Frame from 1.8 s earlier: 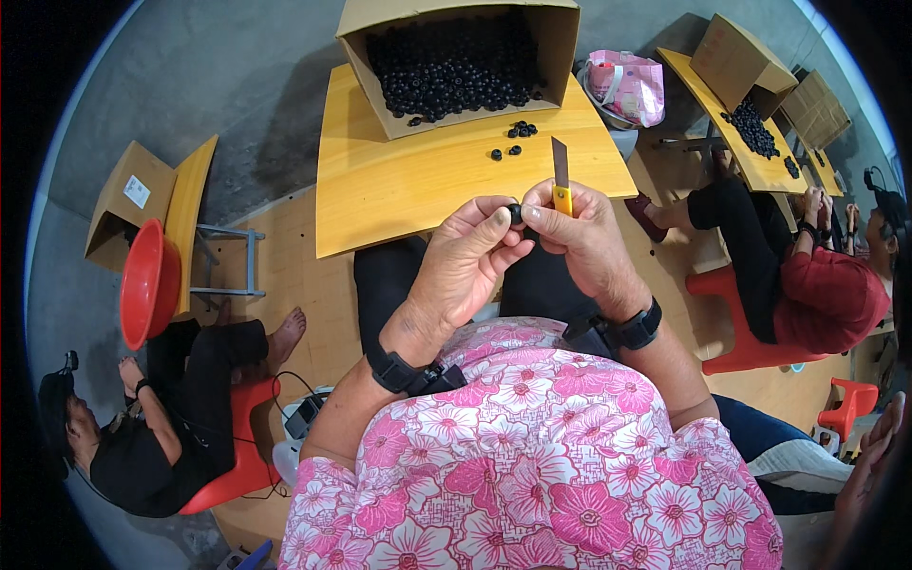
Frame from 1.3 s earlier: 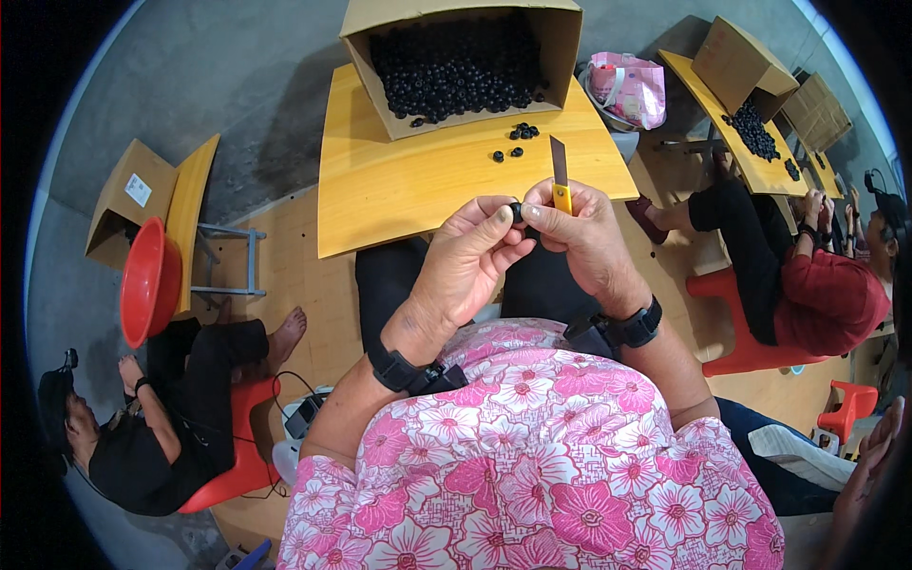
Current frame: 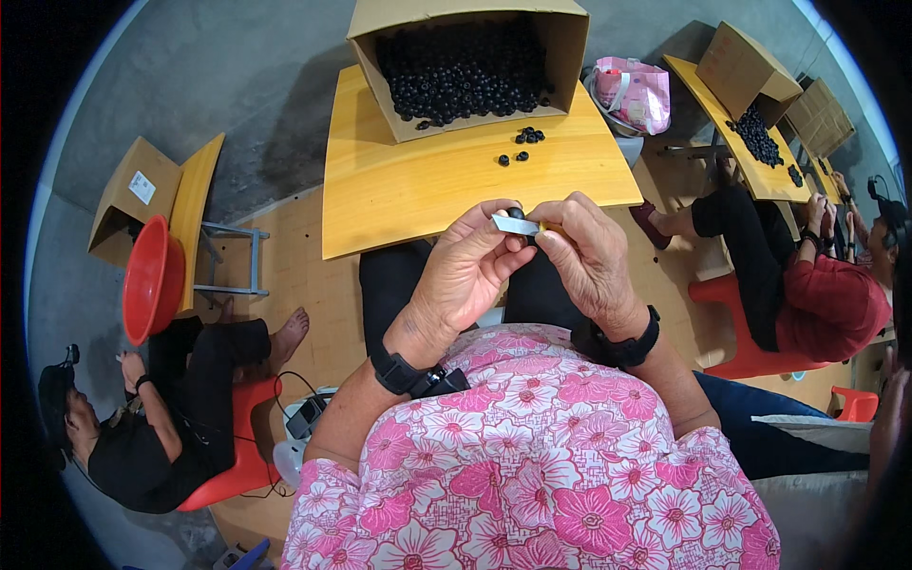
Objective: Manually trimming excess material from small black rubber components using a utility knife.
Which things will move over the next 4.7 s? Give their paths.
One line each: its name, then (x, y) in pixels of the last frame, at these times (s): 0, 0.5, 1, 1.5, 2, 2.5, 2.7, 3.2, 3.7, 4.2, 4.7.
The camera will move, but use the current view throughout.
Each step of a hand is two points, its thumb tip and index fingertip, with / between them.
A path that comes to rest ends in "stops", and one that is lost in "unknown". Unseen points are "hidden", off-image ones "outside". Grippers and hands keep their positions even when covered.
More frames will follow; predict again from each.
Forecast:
yellow utility knife: (540, 228) (539, 227) (538, 228) (570, 194) (570, 205) (561, 204) (557, 205) (557, 204) (627, 214) stops
small black rubber piece: (514, 215) (514, 215) (513, 216) (515, 222) (514, 220) (519, 223) (517, 223) (517, 223) (617, 206) (655, 241) (642, 236)
right hand: (540, 235)/(541, 218) (540, 235)/(538, 217) (538, 236)/(540, 218) (571, 203)/(573, 189) (540, 224)/(539, 219) (535, 219)/(533, 222) (529, 222)/(525, 222) (532, 220)/(526, 222) (611, 207)/(603, 212) (623, 224)/(610, 216) (613, 222)/(603, 219)

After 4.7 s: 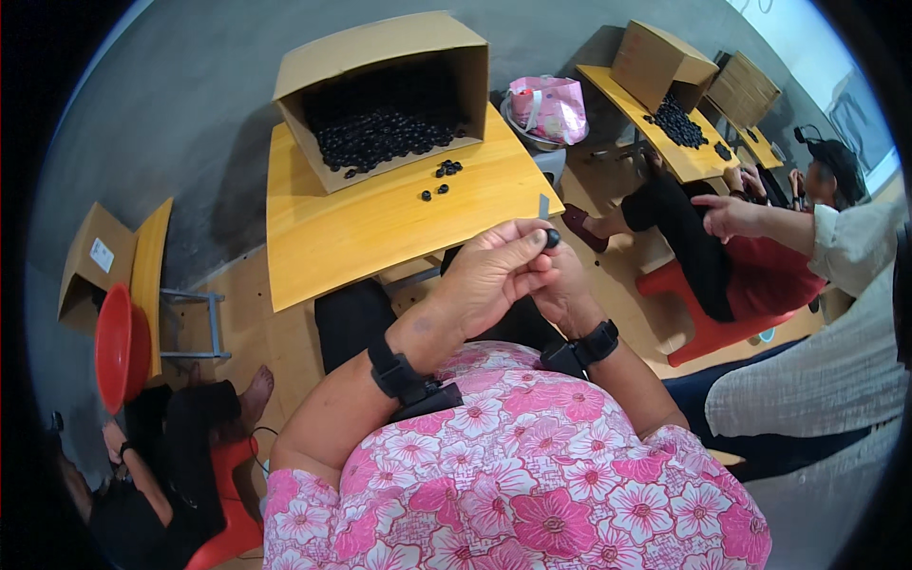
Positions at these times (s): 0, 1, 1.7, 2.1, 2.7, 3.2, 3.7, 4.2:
yellow utility knife: (543, 218) (535, 244) (596, 249) (594, 254) (655, 271) (724, 307) (739, 329) (731, 332)
small black rubber piece: (551, 238) (517, 246) (570, 246) (575, 251) (641, 260) hidden hidden hidden
left hand: (532, 233)/(549, 230) (506, 241)/(511, 234) (472, 254)/(478, 249) (451, 255)/(456, 251) (443, 256)/(447, 251) (445, 273)/(451, 269) (415, 272)/(422, 267) (403, 281)/(410, 275)
right hand: (530, 232)/(521, 232) (516, 251)/(509, 238) (569, 254)/(565, 239) (574, 258)/(570, 250) (638, 265)/(639, 257) (719, 293)/(717, 292) (734, 314)/(734, 312) (730, 318)/(726, 320)

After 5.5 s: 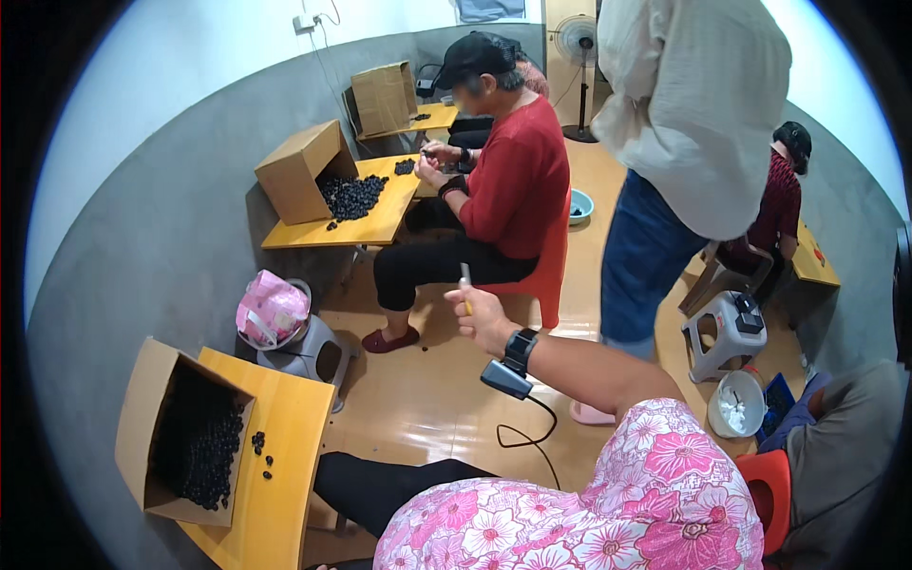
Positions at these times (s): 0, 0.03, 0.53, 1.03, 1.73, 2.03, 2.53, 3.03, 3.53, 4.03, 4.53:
yellow utility knife: (467, 298) (461, 295) (425, 329) (384, 360) (416, 334) (418, 332) (422, 329) (427, 330) (460, 270) (495, 252) (402, 371)
clear plastic bowl: hidden hidden hidden hidden hidden hidden (658, 110) (658, 110) (658, 110) (493, 201) (330, 382)
left hand: outside/(325, 566) outside/(322, 567) outside/(300, 567) outside outside outside outside outside outside stops
right hand: (462, 280)/(449, 297) (455, 278)/(443, 295) (416, 323)/(409, 347) (374, 362)/(373, 384) (404, 339)/(400, 355) unknown

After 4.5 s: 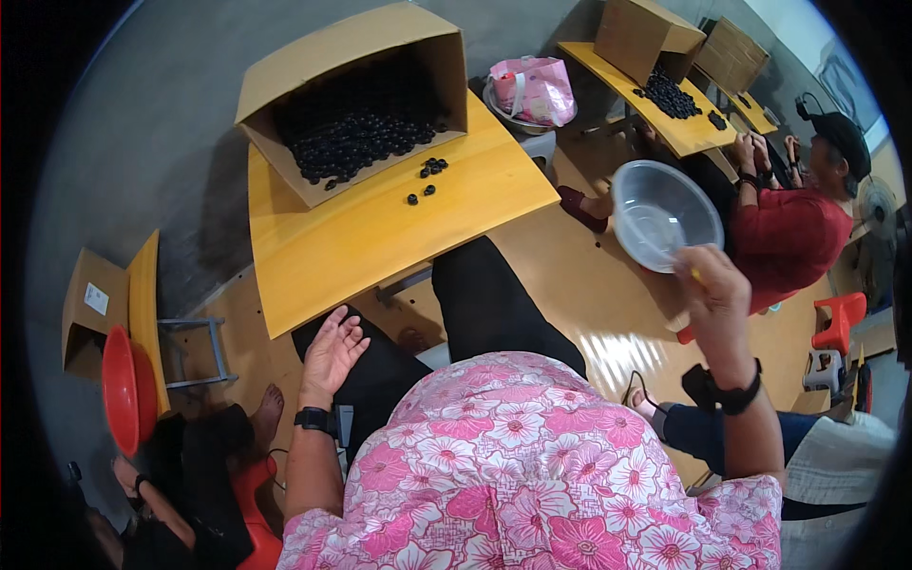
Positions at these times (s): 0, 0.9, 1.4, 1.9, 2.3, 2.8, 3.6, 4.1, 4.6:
yellow utility knife: (694, 272) (502, 191) (481, 234) (462, 232) (461, 229) (430, 259) (429, 278) (429, 275) (426, 268)
small black rubber piece: (412, 199) (412, 199) (413, 202) (395, 212) (393, 228) (403, 271) (403, 273) (399, 273) (396, 273)
clear plastic bowl: (665, 217) (483, 154) (493, 160) stops
left hand: (331, 323)/(344, 308) (393, 245)/(392, 229) (415, 217)/(415, 198) (396, 219)/(395, 209) (389, 235)/(394, 227) (389, 278)/(400, 264) (392, 282)/(409, 266) (386, 278)/(406, 272) (385, 276)/(401, 264)
right hand: (684, 274)/(684, 258) (503, 199)/(495, 174) (477, 242)/(472, 226) (467, 238)/(462, 231) (459, 237)/(451, 237) (411, 281)/(400, 257) (435, 288)/(417, 262) (429, 289)/(427, 260) (429, 267)/(433, 273)

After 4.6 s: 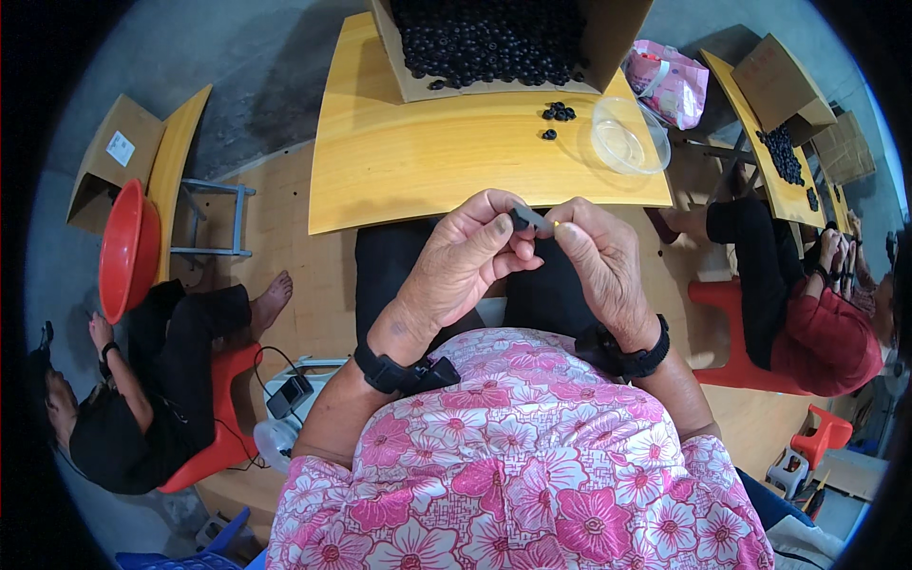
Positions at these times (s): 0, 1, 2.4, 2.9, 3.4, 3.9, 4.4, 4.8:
yellow utility knife: (551, 227) (538, 246) (553, 216) (578, 222) (563, 244) (642, 231) (625, 236) (616, 216)
small black rubber piece: (519, 219) (519, 226) (518, 222) (523, 218) (525, 217) (597, 231) (699, 334) (706, 350)
left hand: (503, 217)/(523, 210) (503, 223)/(520, 217) (504, 219)/(524, 215) (503, 211)/(529, 212) (504, 214)/(528, 215) (575, 216)/(589, 230) (690, 335)/(698, 332) (702, 349)/(705, 344)
right hand: (558, 228)/(554, 235) (543, 243)/(537, 261) (564, 219)/(550, 236) (535, 238)/(540, 196) (541, 237)/(538, 210) (608, 230)/(606, 213) (605, 236)/(598, 234) (593, 216)/(584, 216)

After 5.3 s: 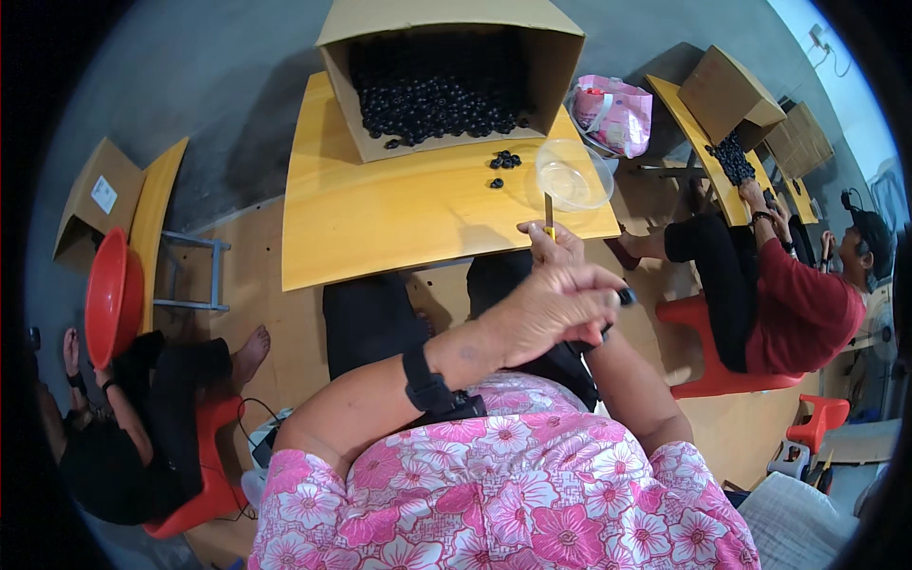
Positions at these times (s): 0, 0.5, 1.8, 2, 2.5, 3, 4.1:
yellow utility knife: (550, 229) (588, 273) (499, 209) (478, 204) (468, 205) (469, 203) (479, 189)
small black rubber piece: (626, 296) (567, 192) (570, 185) stops
small black rubber piece: (496, 184) (496, 184) (464, 191) (458, 187) stops
left hand: (612, 297)/(623, 289) (563, 194)/(564, 180) (465, 203)/(469, 190) (454, 195)/(462, 185) (447, 191)/(458, 186) stops
right hand: (529, 230)/(523, 234) (573, 269)/(560, 272) (512, 192)/(498, 216) (484, 202)/(481, 213) (468, 207)/(471, 211) (467, 204)/(472, 211) (480, 191)/(479, 203)

